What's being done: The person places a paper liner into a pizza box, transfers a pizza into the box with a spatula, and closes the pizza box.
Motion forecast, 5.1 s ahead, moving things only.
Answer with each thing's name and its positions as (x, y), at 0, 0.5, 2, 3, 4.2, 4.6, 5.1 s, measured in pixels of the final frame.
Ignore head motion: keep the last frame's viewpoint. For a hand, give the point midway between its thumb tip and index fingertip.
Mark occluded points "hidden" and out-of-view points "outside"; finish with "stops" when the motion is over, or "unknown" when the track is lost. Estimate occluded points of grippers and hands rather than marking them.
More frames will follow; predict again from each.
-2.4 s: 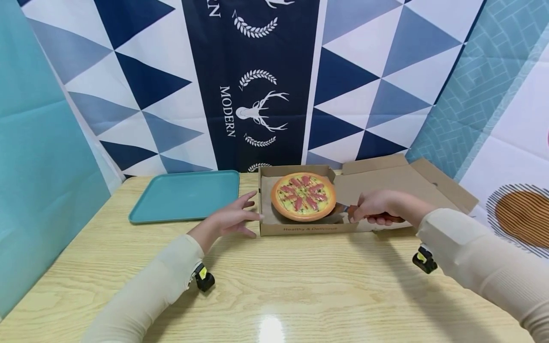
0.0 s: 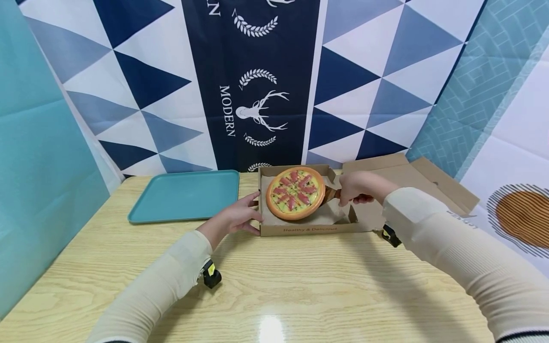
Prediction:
metal spatula with wooden handle: (331, 193) (330, 191) (334, 183) (344, 183) (357, 181) (361, 185) (352, 179)
right hand: (352, 204) (354, 199) (366, 188) (381, 189) (402, 186) (408, 192) (398, 196)

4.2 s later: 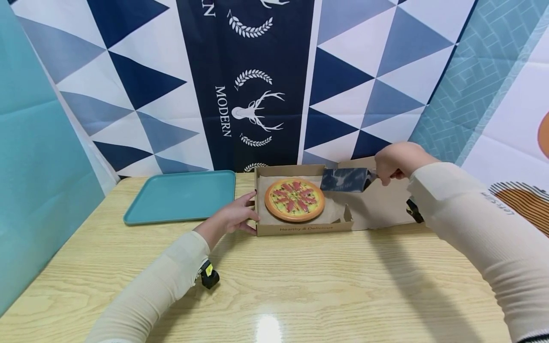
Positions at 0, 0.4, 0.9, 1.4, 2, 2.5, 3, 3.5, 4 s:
metal spatula with wooden handle: (352, 180) (356, 184) (347, 178) (330, 189) (312, 193) (282, 204) (249, 204) (209, 201) (198, 198)
left hand: (266, 204) (266, 204) (266, 205) (266, 207) (258, 214) (241, 223) (223, 227) (205, 231) (202, 234)
right hand: (396, 185) (401, 190) (391, 194) (380, 208) (363, 219) (332, 231) (301, 235) (253, 232) (228, 225)

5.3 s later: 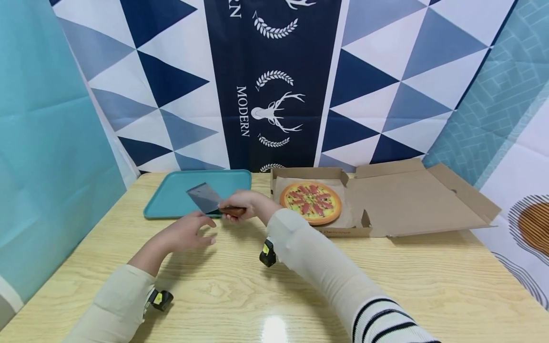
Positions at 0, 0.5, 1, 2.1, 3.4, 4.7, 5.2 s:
left hand: (225, 233) (230, 233) (240, 235) (270, 228) (286, 211) stops
right hand: (227, 209) (224, 196) (239, 200) (303, 194) (438, 186) (518, 225) unknown

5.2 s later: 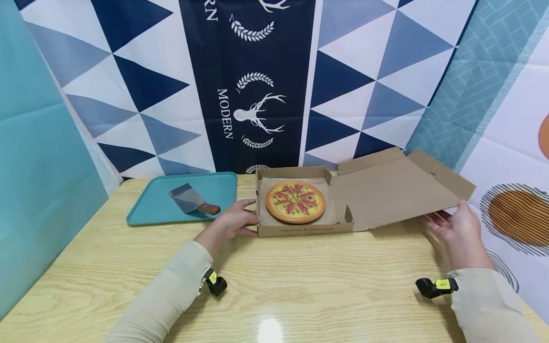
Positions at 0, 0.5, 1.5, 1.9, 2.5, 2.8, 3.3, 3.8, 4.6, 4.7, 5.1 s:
toy pizza: (295, 202) (295, 202) (300, 204) (301, 207) (302, 211) (304, 212) (304, 213) stops
left hand: (267, 209) (268, 209) (273, 213) (276, 220) (282, 229) (286, 233) (285, 233) (266, 206) (264, 193) (264, 194) (265, 200)

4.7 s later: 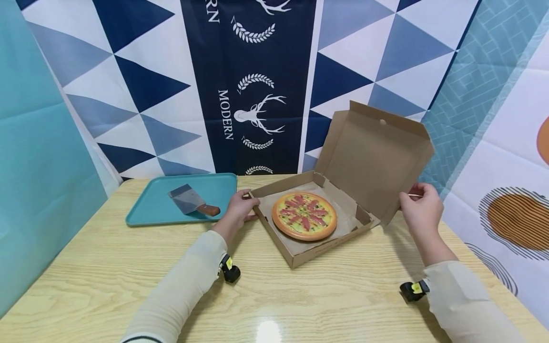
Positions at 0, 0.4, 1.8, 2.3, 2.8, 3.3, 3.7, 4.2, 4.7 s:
toy pizza: (305, 215) (307, 218) (313, 228) (315, 229) (318, 230) (318, 230) (318, 230) (317, 230) (311, 228)
cardboard pizza box: (341, 191) (342, 192) (333, 196) (328, 195) (326, 194) (326, 195) (325, 195) (315, 193) (309, 191)
left hand: (264, 195) (265, 201) (264, 227) (267, 236) (272, 231) (279, 211) (280, 213) (276, 220) (271, 220)
right hand: (418, 189) (417, 187) (402, 176) (394, 175) (389, 169) (390, 167) (388, 164) (371, 158) (361, 157)

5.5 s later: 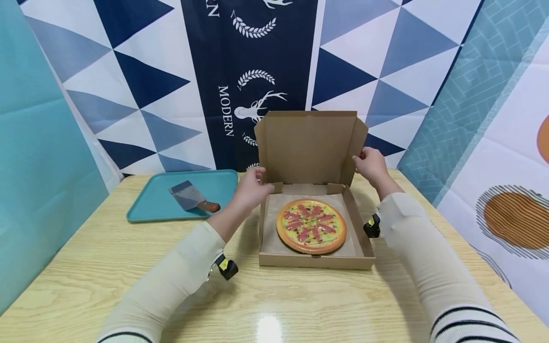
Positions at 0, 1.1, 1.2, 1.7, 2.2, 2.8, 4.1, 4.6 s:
left hand: (277, 178) (269, 143) (268, 142) (269, 135) (275, 134) (279, 133) (277, 144) (277, 152)
right hand: (363, 157) (370, 142) (371, 141) (370, 131) (370, 134) (373, 127) (375, 147) (366, 153)

